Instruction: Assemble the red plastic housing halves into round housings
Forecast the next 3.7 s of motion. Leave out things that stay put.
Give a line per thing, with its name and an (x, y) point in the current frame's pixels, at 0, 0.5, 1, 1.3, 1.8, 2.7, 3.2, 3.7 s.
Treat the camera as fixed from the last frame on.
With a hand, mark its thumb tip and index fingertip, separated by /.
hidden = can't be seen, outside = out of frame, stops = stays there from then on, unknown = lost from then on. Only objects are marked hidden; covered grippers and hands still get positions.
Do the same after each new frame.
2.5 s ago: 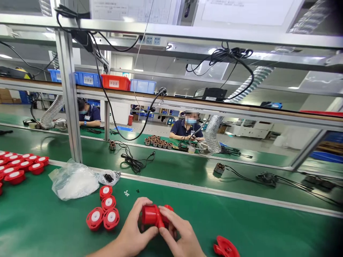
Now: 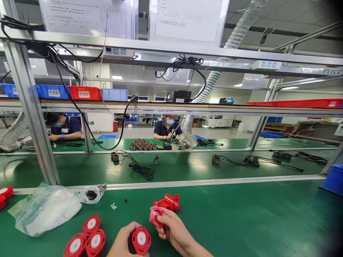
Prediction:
red housing cover with spout: (156, 216) (154, 214) (143, 231) (138, 242) (138, 244) (141, 250) (146, 227) (142, 235)
red housing half with white disc: (141, 240) (136, 237) (139, 246) (133, 242) (132, 244) (135, 250) (137, 232) (134, 235)
left hand: outside/(144, 239) (146, 256)/(144, 240) outside/(150, 250) outside/(152, 249) outside/(153, 244) (147, 253)/(151, 250) (146, 241)/(140, 221) (133, 237)/(141, 225)
right hand: (156, 217)/(152, 212) (159, 203)/(152, 207) (148, 234)/(138, 223) (145, 251)/(134, 234) outside/(134, 237) outside/(143, 252) (148, 238)/(144, 219) (166, 198)/(165, 191)

